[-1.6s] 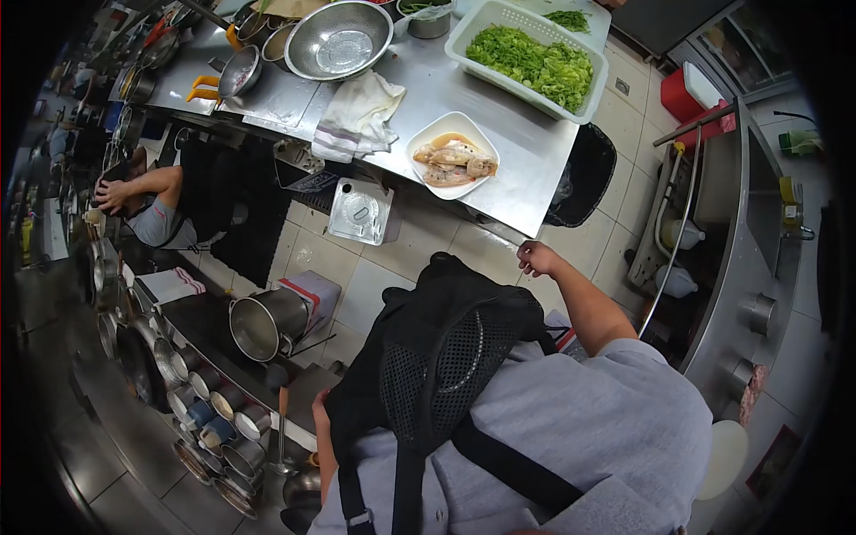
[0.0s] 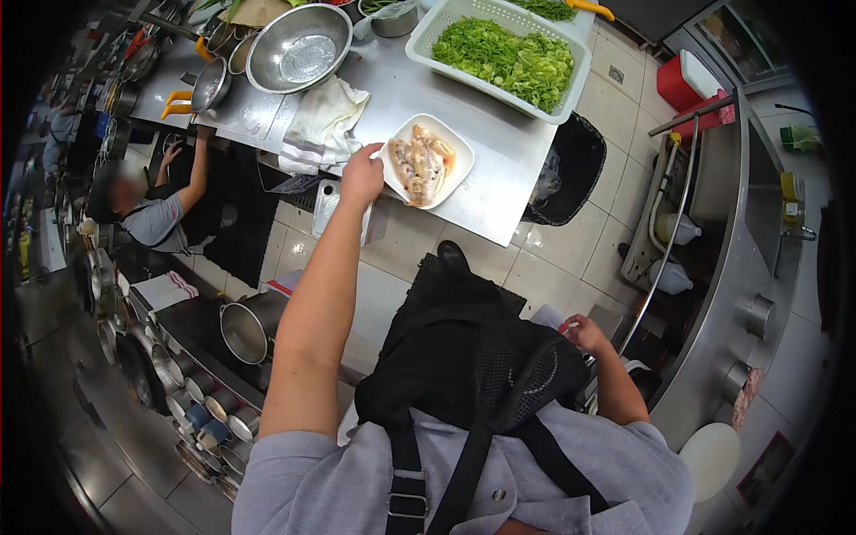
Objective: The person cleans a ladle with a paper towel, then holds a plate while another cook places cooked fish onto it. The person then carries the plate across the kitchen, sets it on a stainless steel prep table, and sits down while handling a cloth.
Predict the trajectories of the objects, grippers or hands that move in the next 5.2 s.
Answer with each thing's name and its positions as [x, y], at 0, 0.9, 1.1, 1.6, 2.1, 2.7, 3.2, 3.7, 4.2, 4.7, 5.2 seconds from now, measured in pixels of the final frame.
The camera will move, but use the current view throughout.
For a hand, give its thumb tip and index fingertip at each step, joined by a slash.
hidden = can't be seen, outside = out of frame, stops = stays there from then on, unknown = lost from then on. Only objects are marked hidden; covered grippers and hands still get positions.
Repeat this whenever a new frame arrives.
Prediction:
plain white towel: hidden [378, 418] [378, 418] [378, 418] [396, 409] [384, 431] [379, 433] [377, 424] [370, 433] stops
left hand: [377, 161]/[381, 143] [340, 375]/[339, 368] [361, 409]/[357, 402] [329, 422]/[322, 417] [429, 428]/[423, 419] [372, 497]/[370, 486] [372, 485]/[380, 467] [379, 472]/[383, 461] [422, 434]/[421, 433] [392, 404]/[392, 401] [374, 403]/[375, 400]
right hand: [570, 325]/[566, 320] [562, 289]/[557, 284] [558, 278]/[554, 275] [573, 267]/[576, 266] [514, 333]/[512, 324] [402, 483]/[395, 482] [401, 488]/[390, 484] [395, 475]/[384, 470] [468, 322]/[450, 317] [517, 320]/[500, 312] [496, 374]/[481, 366]

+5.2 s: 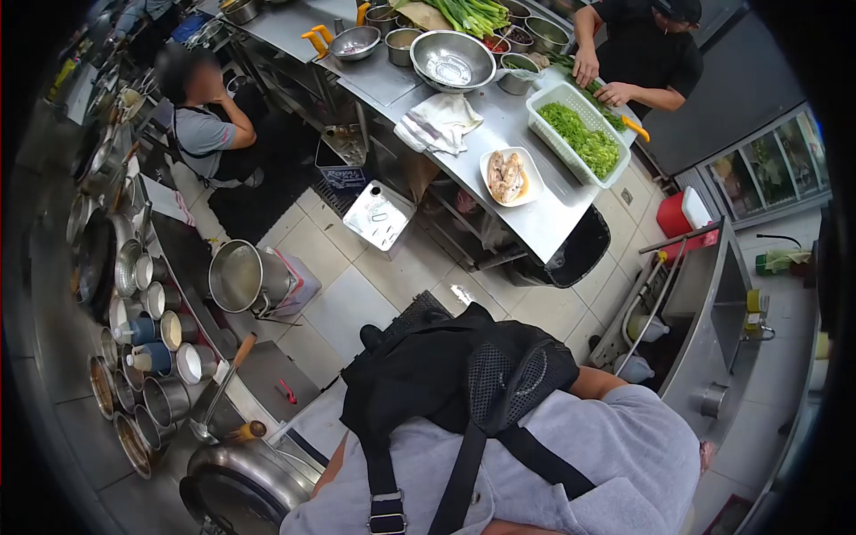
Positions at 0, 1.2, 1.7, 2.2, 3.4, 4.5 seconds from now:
square metal oil tin: [380, 215] [380, 215] [380, 215] [377, 216] [358, 207] [358, 207]
small round stool: hidden hidden hidden hidden [410, 212] [421, 344]
left hand: [365, 386]/[365, 384] [356, 368]/[365, 370] [429, 226]/[425, 225] [400, 234]/[392, 233] [414, 221]/[409, 214] [426, 355]/[432, 348]
right hand: [495, 388]/[480, 380] [519, 320]/[508, 320] [533, 233]/[547, 220] [522, 228]/[539, 215] [515, 223]/[530, 209] [524, 227]/[539, 210]

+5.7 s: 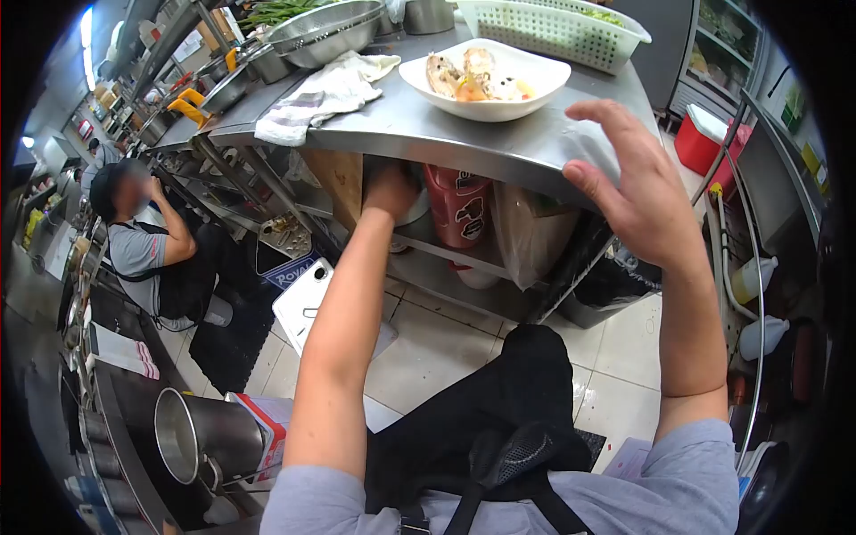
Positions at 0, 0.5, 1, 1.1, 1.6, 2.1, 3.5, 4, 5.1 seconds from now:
folded blue cloth: hidden hidden [367, 432] [307, 532] outside [327, 450] [334, 468] stops
left hand: [411, 164]/[405, 152] [400, 154]/[390, 137] [329, 435]/[330, 389] outside/[317, 512] unknown
right hand: [574, 159]/[582, 111] [583, 160]/[591, 106] [614, 172]/[613, 120] [657, 221]/[651, 177] [508, 436]/[486, 410] [523, 389]/[521, 370] [485, 351]/[485, 335] [498, 341]/[498, 325] [497, 342]/[497, 328]

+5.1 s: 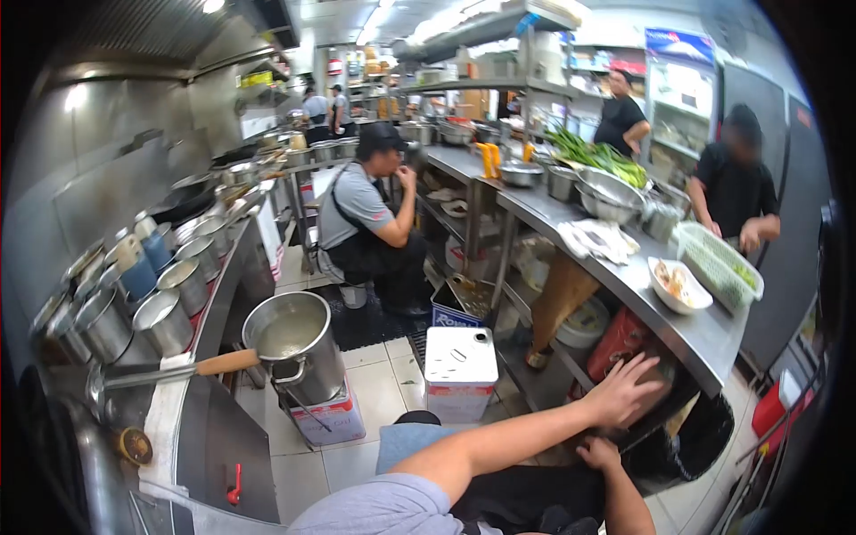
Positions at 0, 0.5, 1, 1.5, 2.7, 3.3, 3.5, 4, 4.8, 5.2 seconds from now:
folded blue cloth: [412, 444] [412, 444] [412, 444] [412, 444] [416, 456] [502, 401] [612, 495] [532, 463] [412, 451] [458, 452]
left hand: [634, 403]/[659, 381] [451, 448]/[457, 435] [455, 436]/[458, 424] [447, 371]/[452, 359] [406, 419]/[396, 401] [489, 422]/[489, 390] [551, 448]/[568, 423] [497, 443]/[485, 427] [377, 437]/[378, 425] [451, 413]/[448, 390]
right hand: [578, 448]/[582, 441] [574, 460]/[585, 454] [565, 463]/[578, 452] [563, 455]/[574, 447] [575, 448]/[581, 440] [571, 449]/[577, 440] [576, 450]/[583, 444] [586, 452]/[590, 449] [561, 471]/[561, 456] [528, 472]/[524, 460]

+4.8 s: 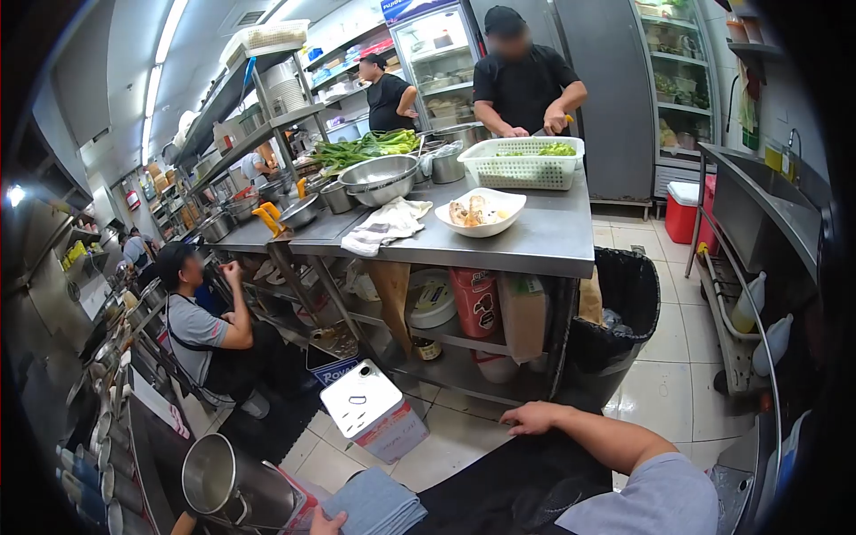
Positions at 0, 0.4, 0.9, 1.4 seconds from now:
folded blue cloth: [374, 506] [395, 488] stops
left hand: [342, 513]/[336, 503] [374, 457]/[357, 439] [390, 495]/[390, 494] [357, 506]/[350, 502]
right hand: [509, 432]/[501, 419] [487, 450]/[476, 442] [506, 461]/[495, 456] [506, 463]/[496, 458]

